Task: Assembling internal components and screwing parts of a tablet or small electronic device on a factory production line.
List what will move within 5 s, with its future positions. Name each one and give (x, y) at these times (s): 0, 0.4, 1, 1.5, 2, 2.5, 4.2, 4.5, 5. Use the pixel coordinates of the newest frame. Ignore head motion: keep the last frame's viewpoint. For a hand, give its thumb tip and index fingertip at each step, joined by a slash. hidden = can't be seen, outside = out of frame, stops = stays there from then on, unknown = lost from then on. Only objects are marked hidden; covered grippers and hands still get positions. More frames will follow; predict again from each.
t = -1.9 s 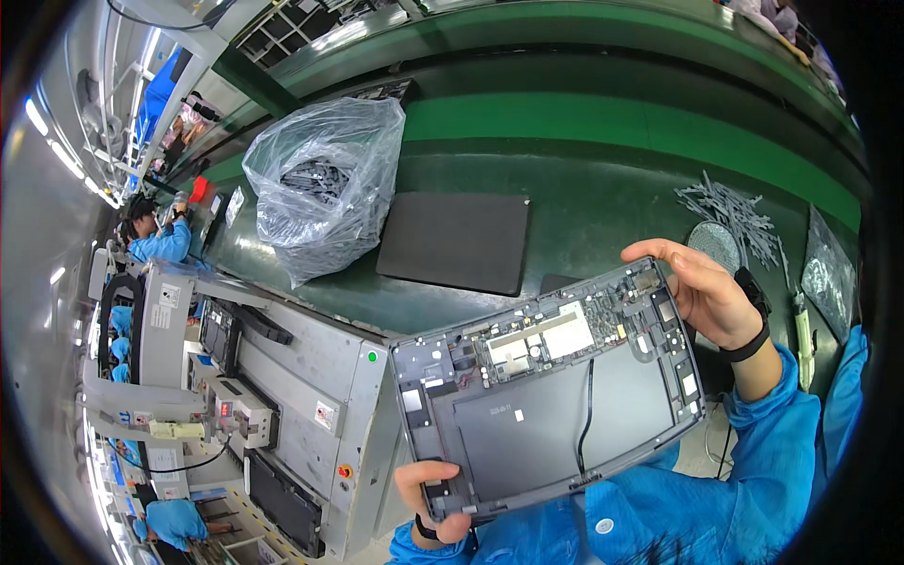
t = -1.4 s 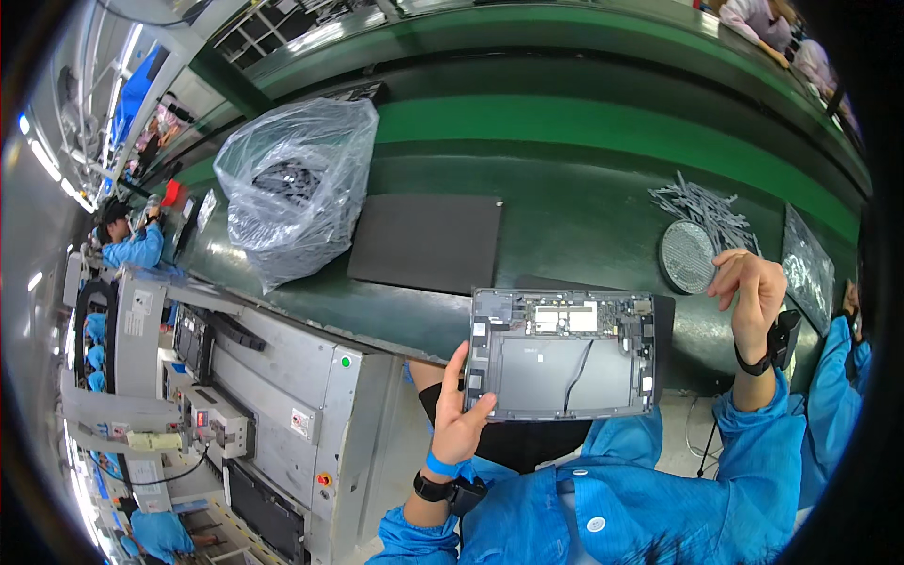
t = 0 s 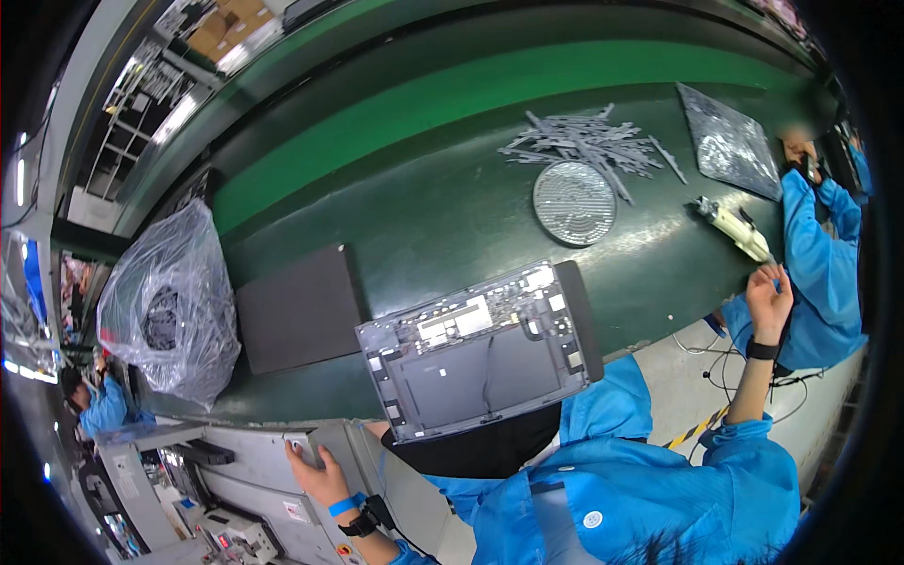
open tablet chassis with circuit board: (473, 355) (473, 355) (467, 361) (470, 359) (470, 363) (478, 363) (490, 370) (493, 366) (497, 363)
cream electric screwdriver: (737, 230) (754, 219) (705, 154) (458, 218) (413, 310) (376, 359) (439, 365) (433, 341) (326, 305)
left hand: (318, 450)/(286, 441) (366, 432)/(339, 410) (402, 402)/(383, 370) (405, 396)/(386, 375) (409, 397)/(390, 370) (418, 392)/(400, 366) stops
right hand: (782, 267)/(777, 256) (828, 238)/(816, 207) (766, 139)/(714, 120) (783, 206)/(651, 91) (444, 336)/(456, 333) (449, 387)/(419, 391) (428, 370)/(452, 374) (435, 378)/(419, 345) (363, 304)/(298, 277)

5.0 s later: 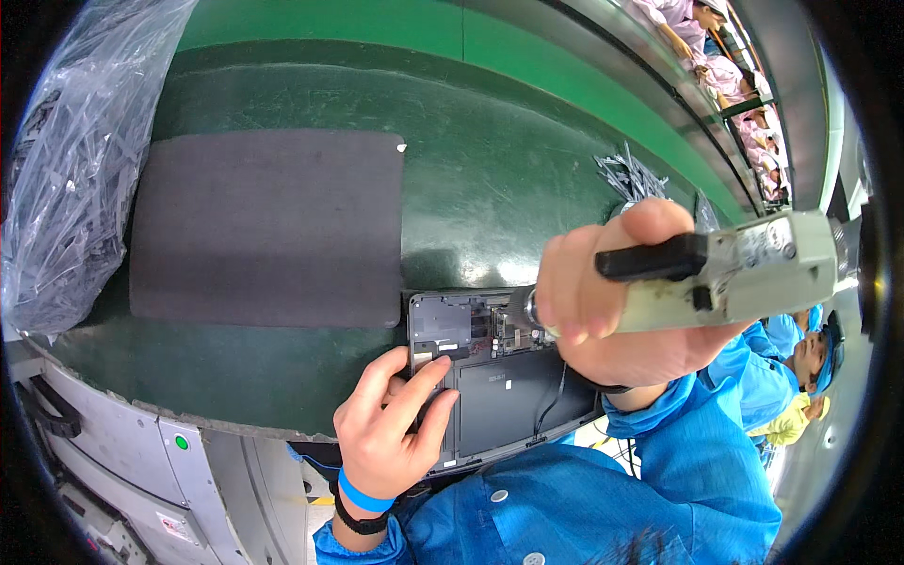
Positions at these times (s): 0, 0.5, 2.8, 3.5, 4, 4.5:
open tablet chassis with circuit board: (511, 373) (512, 373) (516, 349) (516, 349) (516, 349) (510, 359)
cream electric screwdriver: (678, 280) (638, 316) hidden (687, 325) (699, 329) (699, 329)
left hand: (448, 396)/(439, 365) (449, 394)/(438, 368) (224, 440)/(179, 423) (231, 434)/(192, 421) (216, 438)/(171, 418) (410, 440)/(384, 403)
right hand: (777, 308)/(627, 190) (709, 372)/(517, 287) unknown

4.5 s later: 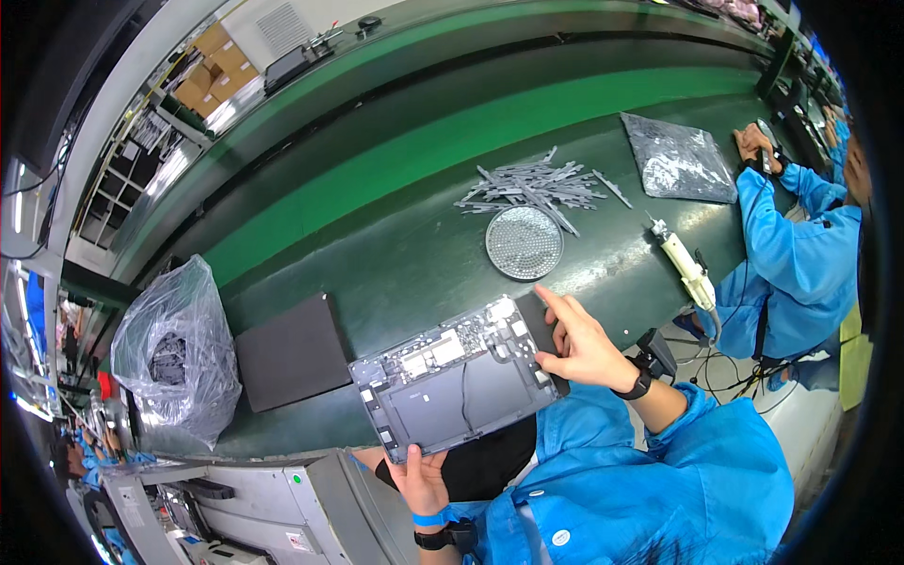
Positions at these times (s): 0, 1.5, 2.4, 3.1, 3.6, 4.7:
open tablet chassis with circuit board: (455, 380) (410, 399) (411, 395) (412, 393) (417, 387) (397, 379)
left hand: (407, 448)/(394, 428) (338, 485)/(304, 478) unknown
right hand: (541, 358)/(541, 288) (409, 364)/(382, 337) (411, 363)/(384, 335) (412, 360)/(386, 330) (418, 358)/(393, 327) (403, 351)/(387, 317)

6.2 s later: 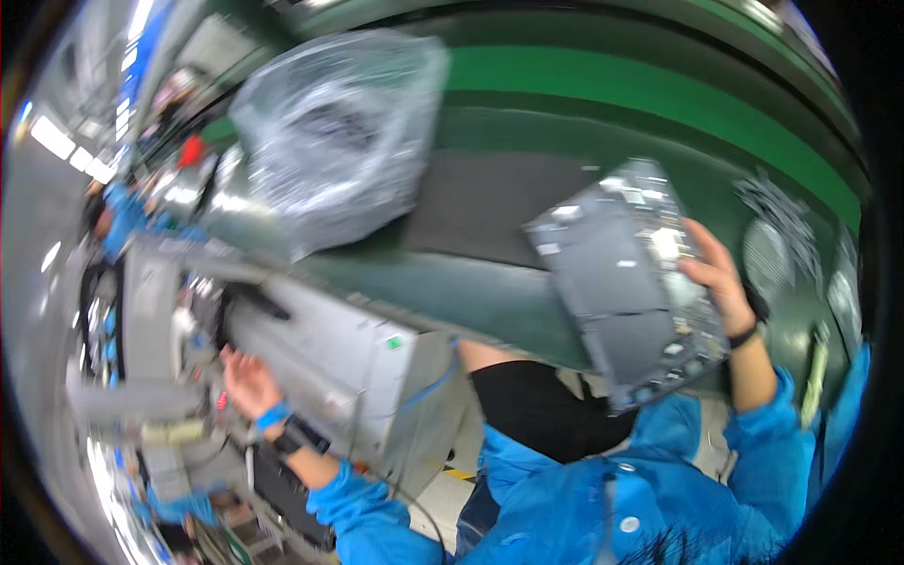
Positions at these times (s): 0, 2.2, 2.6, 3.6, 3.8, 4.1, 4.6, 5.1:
open tablet chassis with circuit board: (631, 282) hidden hidden (605, 258) (600, 262) (601, 263) (621, 272) (597, 387)
left hand: (236, 347)/(231, 334) (187, 296)/(183, 293) (195, 307)/(197, 305) (291, 476)/(277, 459) (389, 364)/(369, 348) (413, 357)/(386, 339) (409, 356)/(385, 339) (509, 427)/(484, 362)

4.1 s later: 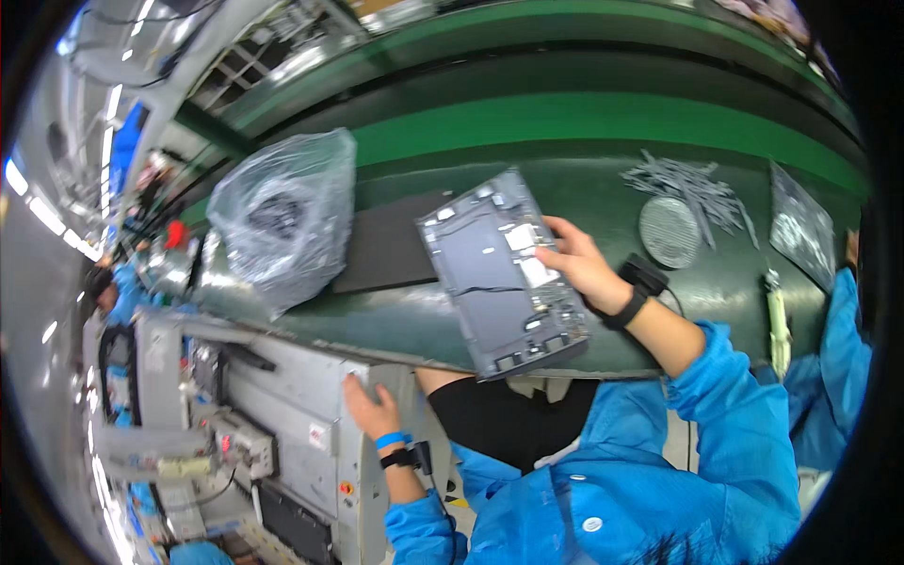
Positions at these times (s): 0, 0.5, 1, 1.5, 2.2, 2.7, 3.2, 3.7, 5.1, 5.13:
open tablet chassis with circuit board: (503, 275) (512, 278) (483, 372) (490, 364) (535, 397) (540, 407) (538, 403) (535, 405) (583, 366) (582, 364)
left hand: (379, 387)/(354, 374) (374, 385)/(352, 373) (419, 412)/(402, 367) (351, 433)/(390, 383) (434, 453)/(429, 398) (403, 463)/(426, 407) (391, 453)/(427, 405) (392, 458)/(423, 411) (511, 375)/(488, 331) (510, 376)/(486, 333)
right hand: (538, 250)/(536, 222) (537, 243)/(530, 218) (528, 352)/(500, 280) (559, 326)/(518, 295) (604, 235)/(562, 234) (598, 221)/(565, 245) (593, 224)/(565, 250) (585, 242)/(556, 266) (784, 382)/(777, 374) (795, 382)/(791, 373)

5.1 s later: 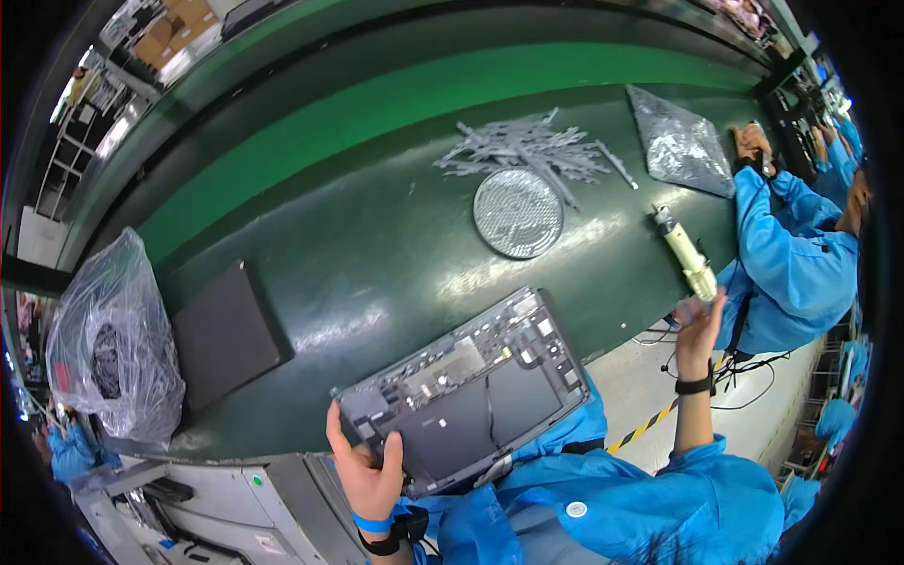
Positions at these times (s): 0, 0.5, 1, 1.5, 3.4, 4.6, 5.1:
open tablet chassis with circuit board: (466, 395) (455, 401) (450, 401) (438, 410) (432, 411) (424, 415) hidden
cream electric screwdriver: (685, 254) (700, 208) (603, 202) (526, 380) (539, 373) (460, 390) (470, 392)
left hand: (393, 444)/(347, 406) (369, 414)/(339, 386) (378, 409)/(344, 384) (384, 412)/(345, 385) (398, 416)/(350, 384) (398, 412)/(351, 384) unknown
right hand: (718, 298)/(708, 287) (771, 171)/(753, 148) (754, 179)/(612, 91) (475, 442)/(421, 391) (443, 411)/(441, 387) (448, 455)/(363, 397) (427, 455)/(373, 400)

